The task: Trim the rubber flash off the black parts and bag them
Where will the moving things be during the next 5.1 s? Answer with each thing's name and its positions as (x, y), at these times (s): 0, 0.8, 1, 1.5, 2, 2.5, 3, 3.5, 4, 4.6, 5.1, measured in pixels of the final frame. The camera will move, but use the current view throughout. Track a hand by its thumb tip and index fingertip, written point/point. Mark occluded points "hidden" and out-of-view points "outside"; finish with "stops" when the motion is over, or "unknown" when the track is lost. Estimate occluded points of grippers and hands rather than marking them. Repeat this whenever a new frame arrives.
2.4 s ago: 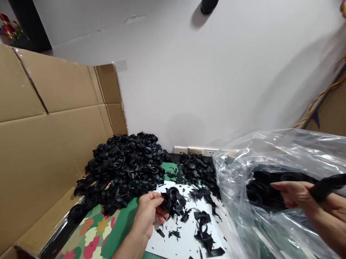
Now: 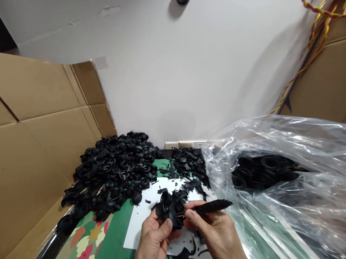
black-handled tweezers: (208, 208) (205, 212) (199, 220) (217, 187) (213, 214) (207, 219) (211, 197) (188, 207) (185, 215) (221, 211) (213, 215)
cluster of black rubber boots with flash: (172, 206) (171, 204) (172, 205) (169, 207) (171, 208) (172, 208) (163, 206) (165, 206) (170, 214) (175, 217) (174, 222)
left hand: (173, 216)/(171, 200) (180, 215)/(174, 204) (184, 213)/(177, 207) (172, 211)/(166, 208) (175, 209)/(164, 208) (174, 211)/(162, 209) (165, 207)/(154, 207) (169, 207)/(159, 215) (172, 226)/(176, 202) (184, 231)/(179, 209) (186, 238)/(179, 214)
right hand: (185, 208)/(186, 208) (185, 210)/(184, 215) (185, 214)/(179, 221) (200, 186)/(200, 191) (188, 214)/(188, 210) (189, 215)/(186, 216) (190, 199)/(190, 204) (179, 213)/(179, 217) (182, 213)/(182, 227) (202, 208)/(199, 203) (193, 214)/(189, 211)

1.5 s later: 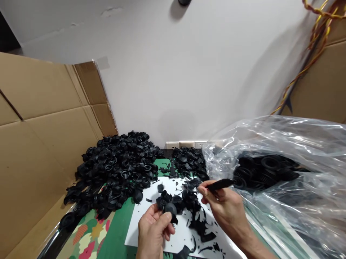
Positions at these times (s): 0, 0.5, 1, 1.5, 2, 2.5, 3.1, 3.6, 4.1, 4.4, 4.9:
black-handled tweezers: (217, 186) (214, 212) (207, 217) (212, 195) (189, 205) (186, 213) (222, 209) (213, 213) (225, 209) (232, 207) (217, 209)
cluster of black rubber boots with flash: (170, 206) (172, 206) (173, 206) (164, 205) (166, 205) (171, 211) (176, 215) (175, 220) (178, 223) (175, 226) (177, 222)
left hand: (173, 209)/(167, 206) (176, 207)/(165, 206) (175, 209)/(163, 208) (167, 205)/(155, 206) (170, 205)/(160, 213) (173, 224)/(177, 200) (185, 229)/(180, 208) (187, 235)/(180, 213) (186, 224)/(184, 219) (181, 228)/(176, 216) (184, 228)/(180, 211)
right hand: (201, 185)/(201, 190) (189, 212)/(189, 208) (190, 213)/(187, 214) (191, 197)/(191, 203) (180, 211)/(180, 215) (183, 211)/(183, 225) (203, 206)/(199, 201) (193, 212)/(190, 209) unknown

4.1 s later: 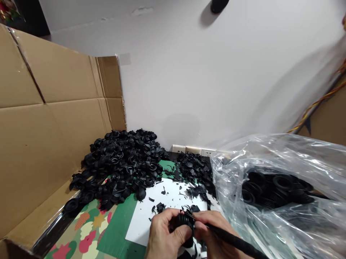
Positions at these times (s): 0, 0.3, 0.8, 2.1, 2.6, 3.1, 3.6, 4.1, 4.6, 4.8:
black-handled tweezers: (234, 217) (242, 216) (228, 216) (226, 208) (223, 214) (194, 205) (207, 188) (188, 206) (177, 210) (179, 217)
cluster of black rubber boots with flash: (183, 223) (181, 226) (184, 223) (182, 218) (182, 224) (184, 223) (177, 219) (175, 209) (176, 204) (175, 205)
left hand: (192, 225)/(190, 221) (186, 229)/(181, 216) (188, 229)/(185, 212) (170, 203)/(167, 191) (170, 198)/(167, 205) (174, 204)/(167, 202) (162, 202)/(161, 209) (171, 201)/(165, 206) (179, 206)/(172, 198) (176, 205)/(170, 196)

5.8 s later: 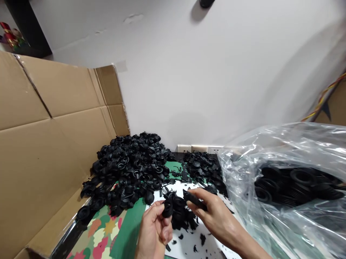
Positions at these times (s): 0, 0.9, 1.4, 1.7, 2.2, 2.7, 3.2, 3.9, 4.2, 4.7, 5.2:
black-handled tweezers: (195, 201) (204, 210) (213, 204) (216, 202) (213, 205) (209, 206) (212, 204) (211, 205) (208, 207) (209, 203) (209, 202)
black ribbed rubber boot: (167, 209) (187, 217) (167, 203) (172, 208) (175, 209) (180, 209) (183, 204) (184, 205) (189, 207) stops
left hand: (166, 203)/(165, 206) (192, 225)/(184, 211) (172, 208)/(164, 197) (180, 215)/(169, 201) (181, 215)/(173, 201) (187, 219)/(180, 200) (188, 211)/(183, 196) (189, 214)/(183, 198) (193, 218)/(193, 202) (191, 212)/(187, 201) (190, 216)/(191, 205)
right hand: (189, 202)/(184, 203) (195, 207)/(195, 213) (207, 204)/(208, 210) (210, 200)/(201, 196) (200, 202)/(198, 206) (196, 202)/(197, 214) (199, 200)/(198, 211) (198, 201)/(198, 213) (193, 207)/(194, 214) (192, 201)/(200, 217) (192, 199)/(200, 215)

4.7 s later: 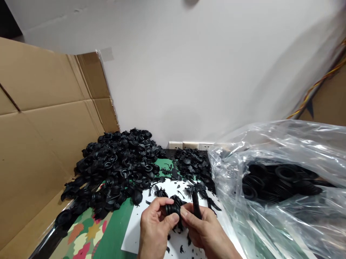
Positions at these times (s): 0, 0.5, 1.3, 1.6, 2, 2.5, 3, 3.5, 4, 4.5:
black-handled tweezers: (196, 205) (196, 204) (226, 199) (220, 207) (214, 207) (203, 238) (200, 204) (195, 205) stops
black ribbed rubber boot: (174, 210) (175, 211) (172, 217) (174, 215) (175, 215) (175, 219) (177, 215) (177, 211) stops
left hand: (178, 214)/(174, 203) (176, 218)/(178, 207) (179, 215)/(177, 213) (178, 218)/(179, 214) (179, 218)/(181, 215) (183, 221)/(183, 221) (182, 221)/(180, 210) (183, 217)/(178, 201) (179, 216)/(176, 201) (178, 217)/(176, 203)
right hand: (178, 204)/(186, 219) (179, 202)/(186, 217) (209, 196)/(197, 191) (192, 208)/(194, 207) (191, 210)/(191, 208) (193, 214)/(186, 218) (186, 204)/(192, 216) (183, 206)/(187, 219) stops

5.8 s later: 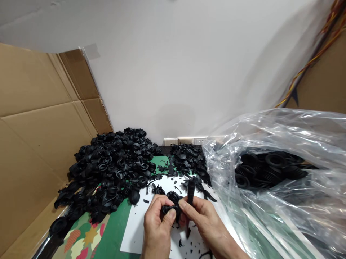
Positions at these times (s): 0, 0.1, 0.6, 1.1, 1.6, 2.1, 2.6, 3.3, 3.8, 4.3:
black-handled tweezers: (190, 196) (198, 190) (183, 204) (178, 211) (178, 212) (201, 193) (194, 198) (191, 200) (192, 202) (193, 205)
black ribbed rubber boot: (170, 212) (168, 211) (170, 214) (172, 217) (173, 218) (169, 211) (172, 209) (175, 208) (171, 205) (174, 206)
left hand: (173, 207)/(173, 207) (172, 207)/(173, 207) (173, 207)/(176, 212) (171, 211)/(177, 216) (171, 214)/(179, 217) (173, 212)/(174, 207) (174, 210)/(174, 203) (180, 215)/(177, 202) (167, 195)/(170, 209) (165, 195)/(175, 213)
right hand: (178, 196)/(181, 213) (184, 194)/(182, 204) (181, 205)/(183, 218) (187, 212)/(183, 219) (190, 208)/(186, 211) (190, 199)/(199, 210) (184, 203)/(191, 213) (180, 207)/(187, 217) unknown

